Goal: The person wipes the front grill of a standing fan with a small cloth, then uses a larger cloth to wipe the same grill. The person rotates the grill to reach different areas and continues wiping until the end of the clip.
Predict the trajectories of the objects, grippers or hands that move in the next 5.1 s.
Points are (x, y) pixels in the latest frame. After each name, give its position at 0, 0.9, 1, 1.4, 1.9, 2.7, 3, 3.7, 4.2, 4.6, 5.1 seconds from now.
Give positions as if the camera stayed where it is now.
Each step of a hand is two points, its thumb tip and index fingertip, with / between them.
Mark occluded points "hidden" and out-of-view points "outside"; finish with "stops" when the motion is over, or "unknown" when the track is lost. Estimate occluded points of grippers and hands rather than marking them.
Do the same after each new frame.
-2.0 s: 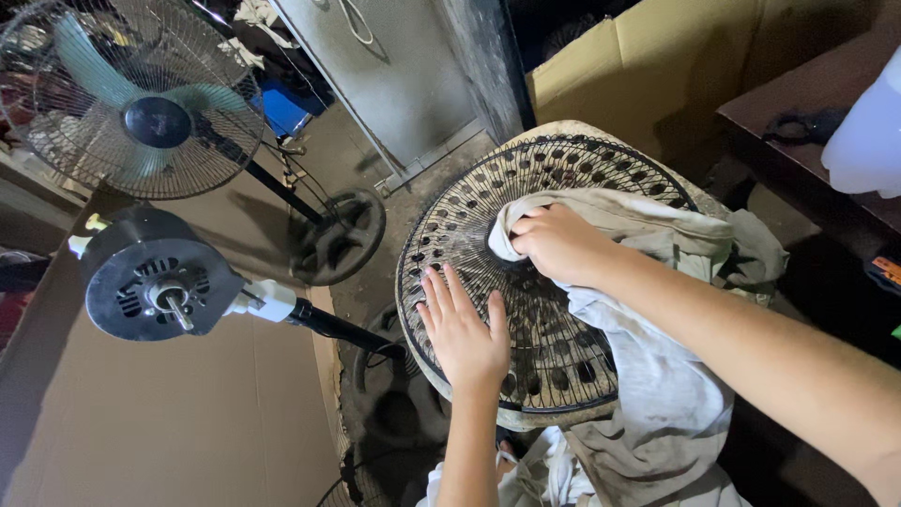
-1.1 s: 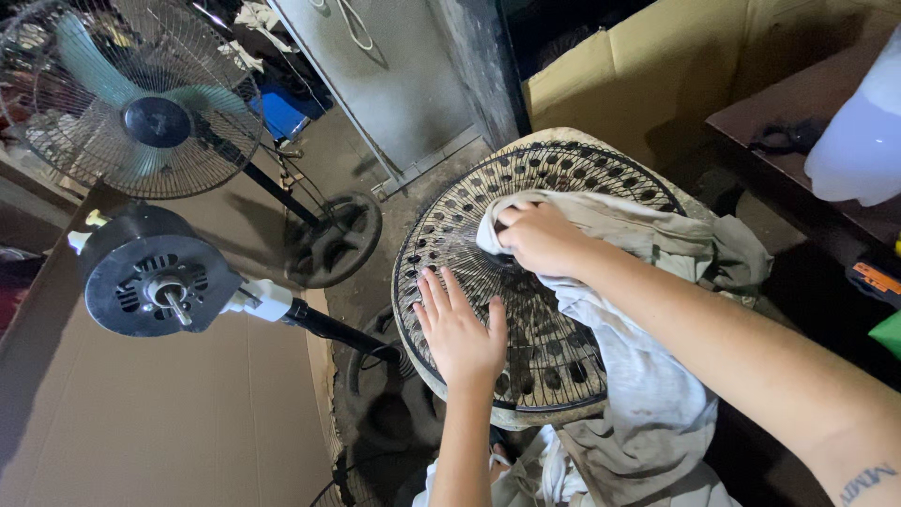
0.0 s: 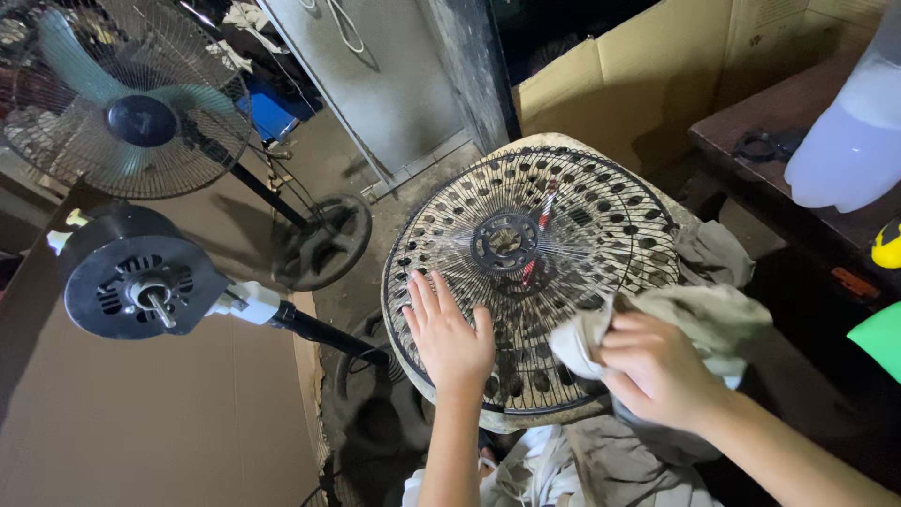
black wire fan grill: (529, 276) (522, 254) (521, 254) (504, 257) (490, 263) (482, 261) (480, 260) (483, 270) (488, 260) (494, 261) (497, 263)
large white cloth: (662, 352) (599, 391) (599, 371) (581, 368) (608, 330) (598, 327) (574, 367) (482, 451) (534, 381) (530, 408) (550, 369)
left hand: (478, 306)/(430, 273) (474, 289)/(440, 261) (475, 290)/(441, 260) (469, 290)/(433, 260) (466, 288)/(430, 262) (459, 287)/(427, 263) (456, 282)/(424, 264) (373, 428)/(355, 408) (528, 286)/(477, 263) (484, 350)/(440, 322) (500, 279)/(463, 252)
right hand: (606, 366)/(606, 369) (565, 415)/(569, 410) (552, 358)/(569, 356) (520, 342)/(525, 316) (502, 244)/(511, 228) (501, 257)/(509, 244) (526, 293)/(511, 288) (505, 220)/(504, 195) (519, 239)/(512, 195) stops

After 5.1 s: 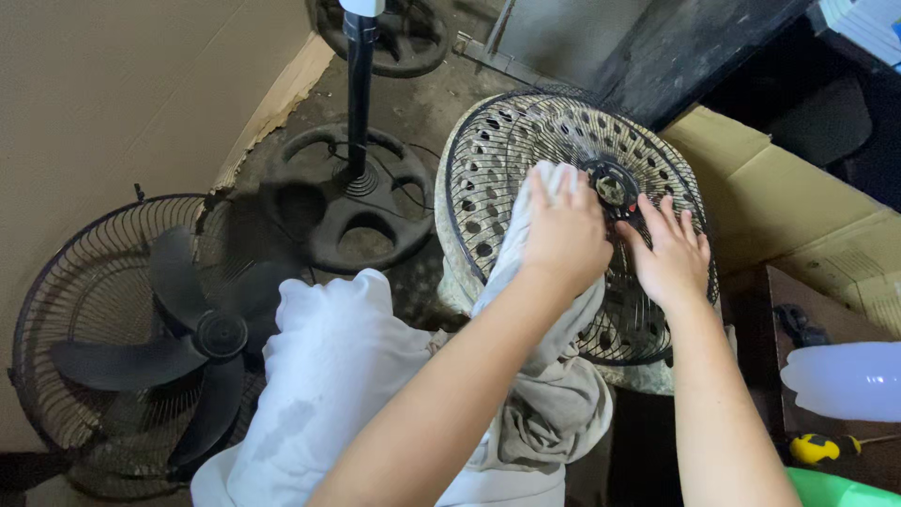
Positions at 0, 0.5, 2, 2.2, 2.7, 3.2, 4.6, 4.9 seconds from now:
black wire fan grill: (580, 223) (581, 224) (586, 233) (581, 230) (585, 231) (571, 233) (579, 247) (575, 249)
large white cloth: (546, 331) (487, 291) (462, 211) (457, 206) (466, 232) (444, 264) (403, 218) (449, 199)
left hand: (595, 235)/(587, 187) (394, 135)/(411, 101) (566, 210)/(576, 175) (559, 182)/(558, 131) (473, 151)/(455, 113) (427, 180)/(396, 143) (368, 140)/(361, 124) (516, 207)/(501, 190)
right hand: (620, 228)/(644, 196) (617, 227)/(644, 195) (610, 234)/(636, 200) (610, 233)/(636, 199) (609, 231)/(635, 198) (613, 232)/(630, 201) (592, 231)/(586, 216) (601, 210)/(613, 177)

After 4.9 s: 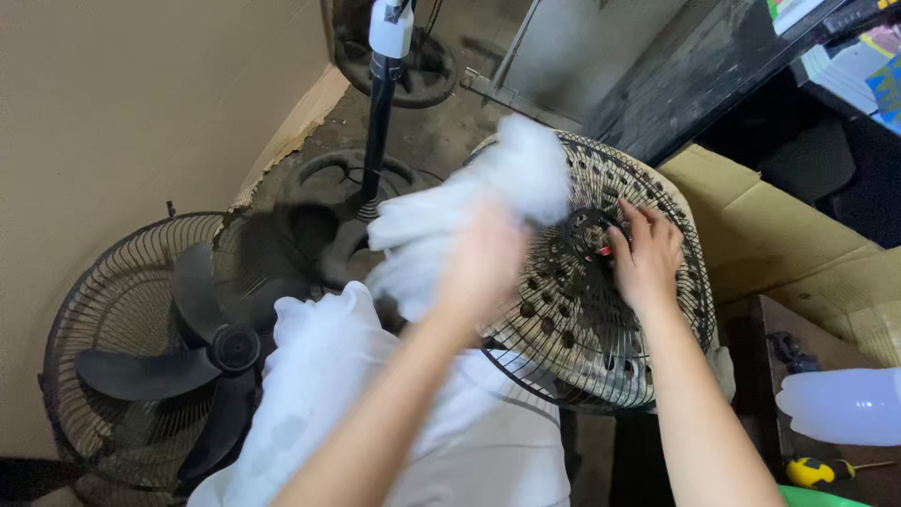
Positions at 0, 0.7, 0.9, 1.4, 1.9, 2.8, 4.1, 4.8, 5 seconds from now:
large white cloth: (465, 218) (474, 294) (457, 287) (488, 285) (477, 284) (448, 278) (470, 213) (462, 216) (456, 220)
left hand: (527, 229)/(512, 212) (531, 335)/(517, 274) (519, 308)/(516, 257) (610, 293)/(607, 251) (568, 285)/(572, 247) (447, 224)/(453, 225) (588, 260)/(565, 198) (514, 179)/(495, 143) (491, 185)/(474, 154)

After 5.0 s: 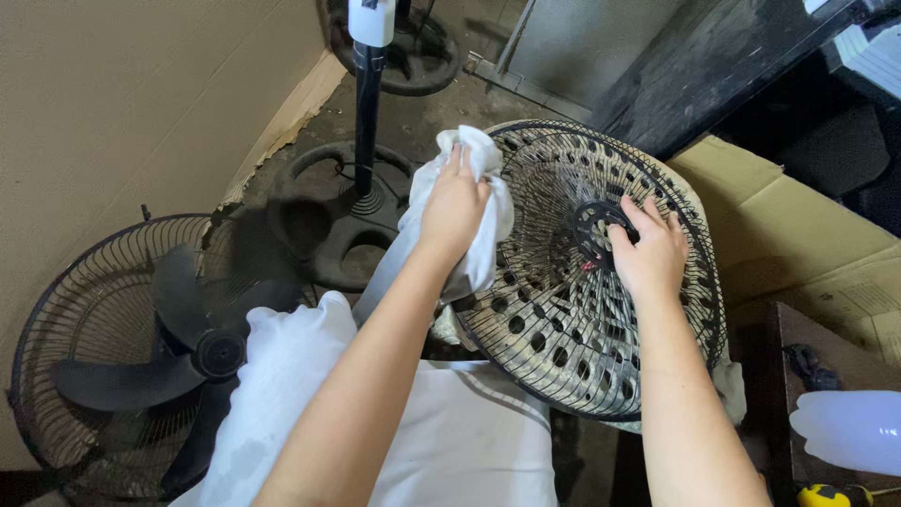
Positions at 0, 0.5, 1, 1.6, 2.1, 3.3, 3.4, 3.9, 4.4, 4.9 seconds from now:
black wire fan grill: (581, 270) (593, 296) (587, 276) (586, 275) (577, 283) (586, 278) stops
large white cloth: (443, 223) (511, 174) (491, 193) (482, 206) (380, 204) (449, 266) (441, 269) (417, 308) (471, 262) (488, 253)
left hand: (481, 185)/(463, 151) (610, 210)/(603, 188) (543, 174)/(541, 128) (475, 159)/(469, 124) (367, 149)/(395, 151) (591, 291)/(566, 222) (568, 289)/(547, 225) (435, 285)/(442, 267) (618, 271)/(600, 236) (538, 209)/(543, 171)
right hand: (613, 227)/(624, 197) (608, 242)/(624, 207) (602, 244)/(616, 201) (603, 236)/(616, 199) (567, 227)/(590, 225) (612, 242)/(603, 233) (612, 242)/(601, 233) (603, 245)/(599, 236) (616, 242)/(608, 229) (596, 247)/(600, 240)

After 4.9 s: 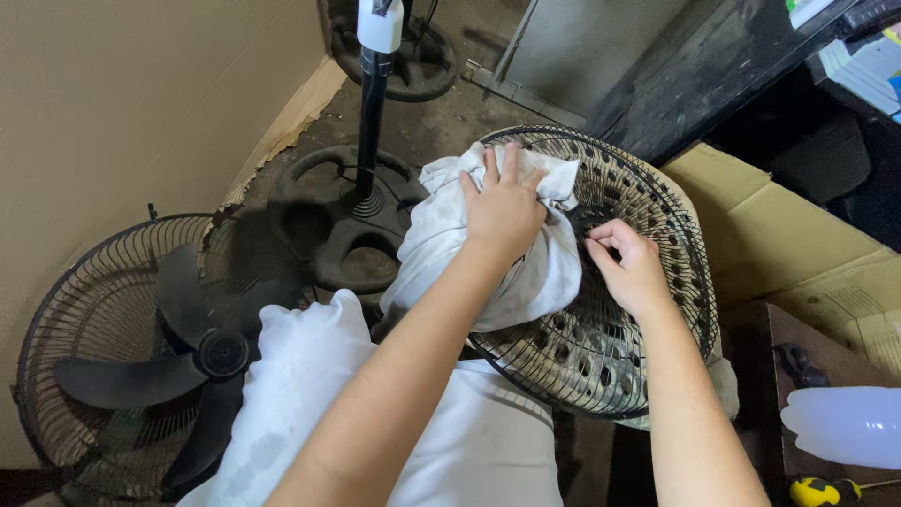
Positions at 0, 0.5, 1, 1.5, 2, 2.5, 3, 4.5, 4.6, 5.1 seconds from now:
black wire fan grill: (584, 273) (576, 275) (587, 283) (579, 283) (582, 285) (690, 198) (615, 26) (582, 275) (581, 268) (582, 266)
large white cloth: (486, 246) (393, 187) (329, 275) (307, 262) stops
small gray rag: (724, 384) (724, 384) (724, 384) (724, 384) (724, 384) (724, 384) (724, 384) (561, 257) (569, 279) (558, 255)
left hand: (532, 207)/(536, 171) (379, 172)/(384, 169) (317, 254)/(304, 210) (480, 383)/(528, 286) (507, 355)/(579, 321) (602, 190)/(668, 140) (399, 5)/outside (438, 227)/(441, 150) stops
right hand: (589, 243)/(592, 237) (589, 245)/(592, 237) (612, 242)/(618, 232) (565, 418)/(634, 349) (592, 425)/(632, 351) (756, 403)/(884, 401) (728, 372)/(785, 368) (551, 303)/(531, 270) (569, 320)/(540, 294) (551, 290)/(535, 256)

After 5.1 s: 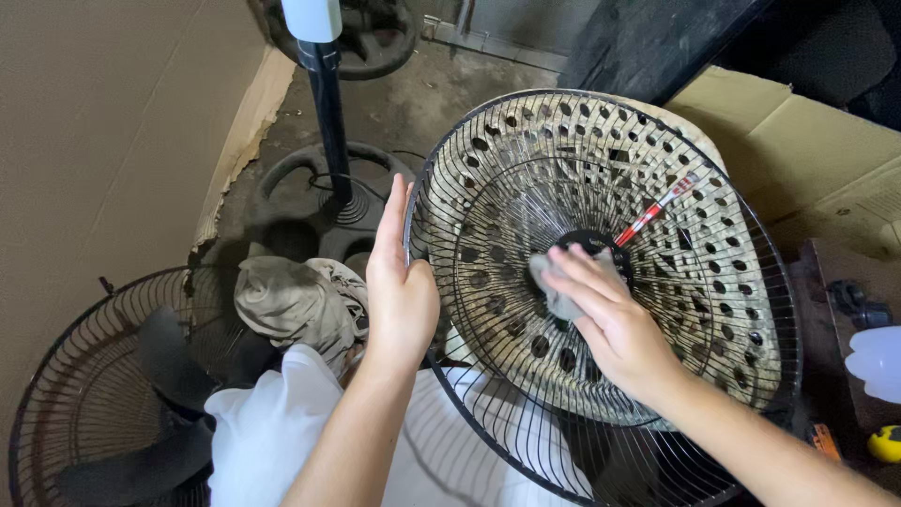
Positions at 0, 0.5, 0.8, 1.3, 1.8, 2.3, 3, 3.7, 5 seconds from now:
black wire fan grill: (602, 293) (592, 295) (592, 295) (590, 294) (594, 294) (597, 295) (596, 294) (597, 290) (584, 305)
small gray rag: (570, 282) (523, 305) (565, 285) (579, 289) (598, 307) (587, 309) (690, 365) (709, 327) (486, 201)
right hand: (568, 307)/(541, 271) (506, 361)/(485, 314) (569, 319)/(538, 285) (577, 330)/(552, 295) (600, 342)/(567, 303) (596, 347)/(566, 307) (726, 384)/(689, 357) (732, 345)/(706, 305) (497, 208)/(485, 131)

